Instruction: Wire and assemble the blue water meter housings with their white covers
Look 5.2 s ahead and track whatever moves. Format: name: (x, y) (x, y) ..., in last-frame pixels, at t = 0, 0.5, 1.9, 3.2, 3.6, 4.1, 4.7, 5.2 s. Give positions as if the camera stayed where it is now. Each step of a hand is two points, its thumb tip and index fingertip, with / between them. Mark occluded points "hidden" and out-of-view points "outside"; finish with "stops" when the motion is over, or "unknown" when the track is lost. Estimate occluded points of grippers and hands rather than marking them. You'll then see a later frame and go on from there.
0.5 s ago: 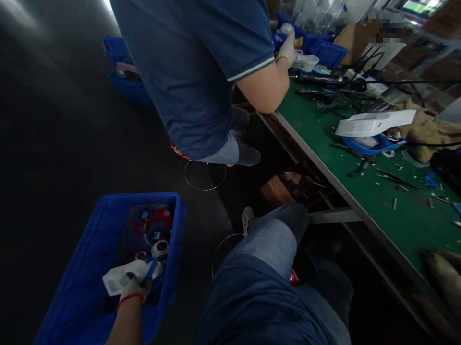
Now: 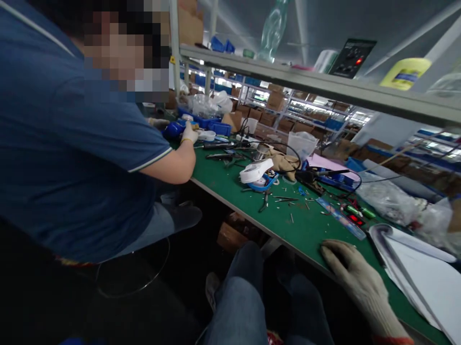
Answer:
blue meter housing with red-marked dial: (262, 182) (262, 182) (317, 195) (313, 210) (305, 201) (311, 202) (306, 197) (305, 200)
white meter cover: (256, 171) (256, 171) (301, 176) (363, 199) (336, 242) (323, 231) stops
right hand: (324, 249)/(322, 245) (343, 246)/(333, 247) (357, 251)/(349, 249) (377, 195)/(372, 183) (346, 256)/(347, 261) (378, 231)/(366, 226) (337, 224)/(329, 219) (339, 225)/(332, 222)

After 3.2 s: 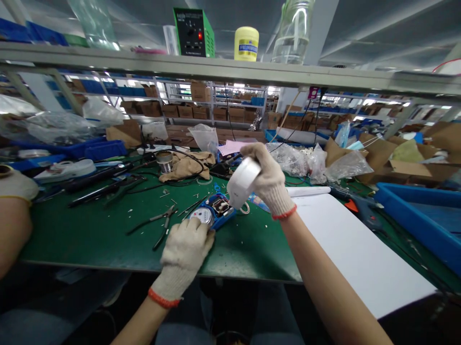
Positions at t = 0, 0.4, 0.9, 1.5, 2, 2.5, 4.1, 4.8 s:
blue meter housing with red-marked dial: (211, 212) (205, 204) (208, 203) (206, 198) (208, 201) (209, 202) hidden (210, 190)
white meter cover: (243, 182) (231, 239) (218, 234) stops
left hand: (209, 230)/(203, 232) (204, 219)/(196, 224) (203, 212)/(197, 198) (205, 208)/(195, 186) (204, 210)/(197, 187) (205, 210)/(198, 188) unknown
right hand: (245, 176)/(239, 165) (235, 253)/(237, 258) (247, 217)/(243, 213) (236, 214)/(233, 210) (240, 213)/(235, 213) (238, 210)/(233, 210) (242, 204)/(243, 202) (248, 201)/(248, 203)

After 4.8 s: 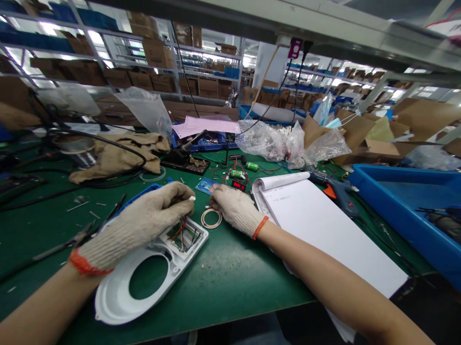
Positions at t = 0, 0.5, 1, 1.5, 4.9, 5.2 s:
dark-handled pliers: (58, 250) (58, 250) (58, 250) (58, 250) hidden (178, 202)
red and black test lead: (215, 187) (208, 192) (206, 193) (208, 194) (209, 195) (209, 191)
left hand: (195, 203)/(192, 200) (195, 202)/(194, 203) (193, 204)/(193, 204) (193, 205)/(193, 210) unknown
right hand: (213, 202)/(213, 203) (207, 200)/(202, 198) (202, 206)/(200, 206) (201, 211)/(203, 213) (201, 206)/(196, 207) (200, 207)/(199, 213)

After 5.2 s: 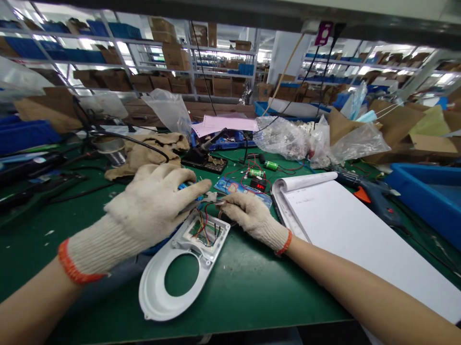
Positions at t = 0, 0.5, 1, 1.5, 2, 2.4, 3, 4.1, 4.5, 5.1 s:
dark-handled pliers: (198, 201) (197, 203) (204, 208) (203, 208) (203, 207) (202, 207) hidden (200, 208) (204, 211) (205, 212)
left hand: (193, 200)/(205, 184) (185, 208)/(203, 193) (186, 212)/(205, 200) (189, 211)/(206, 198) (189, 210)/(205, 196) (187, 208)/(204, 196) unknown

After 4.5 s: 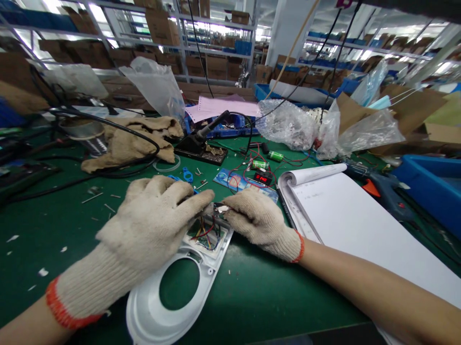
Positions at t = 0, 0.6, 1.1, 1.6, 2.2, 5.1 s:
dark-handled pliers: (205, 210) (206, 212) (187, 200) (144, 183) (205, 186) hidden
left hand: (190, 210)/(207, 194) (191, 210)/(206, 196) (191, 206)/(199, 191) (141, 177)/(151, 170) (191, 191)/(211, 174) unknown
right hand: (222, 213)/(221, 215) (223, 214)/(222, 216) (220, 220)/(213, 213) (223, 206)/(222, 206) (227, 206)/(227, 205) (225, 203)/(221, 200)

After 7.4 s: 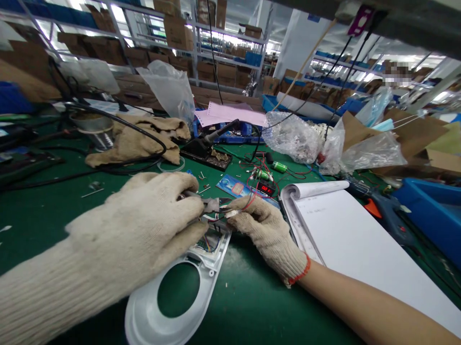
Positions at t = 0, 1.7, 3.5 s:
dark-handled pliers: (209, 205) (221, 214) (216, 214)
left hand: (203, 218)/(195, 217) (198, 222)/(198, 227) (200, 222)/(198, 227)
right hand: (230, 217)/(228, 216) (233, 215)/(232, 209) (235, 210)/(233, 208)

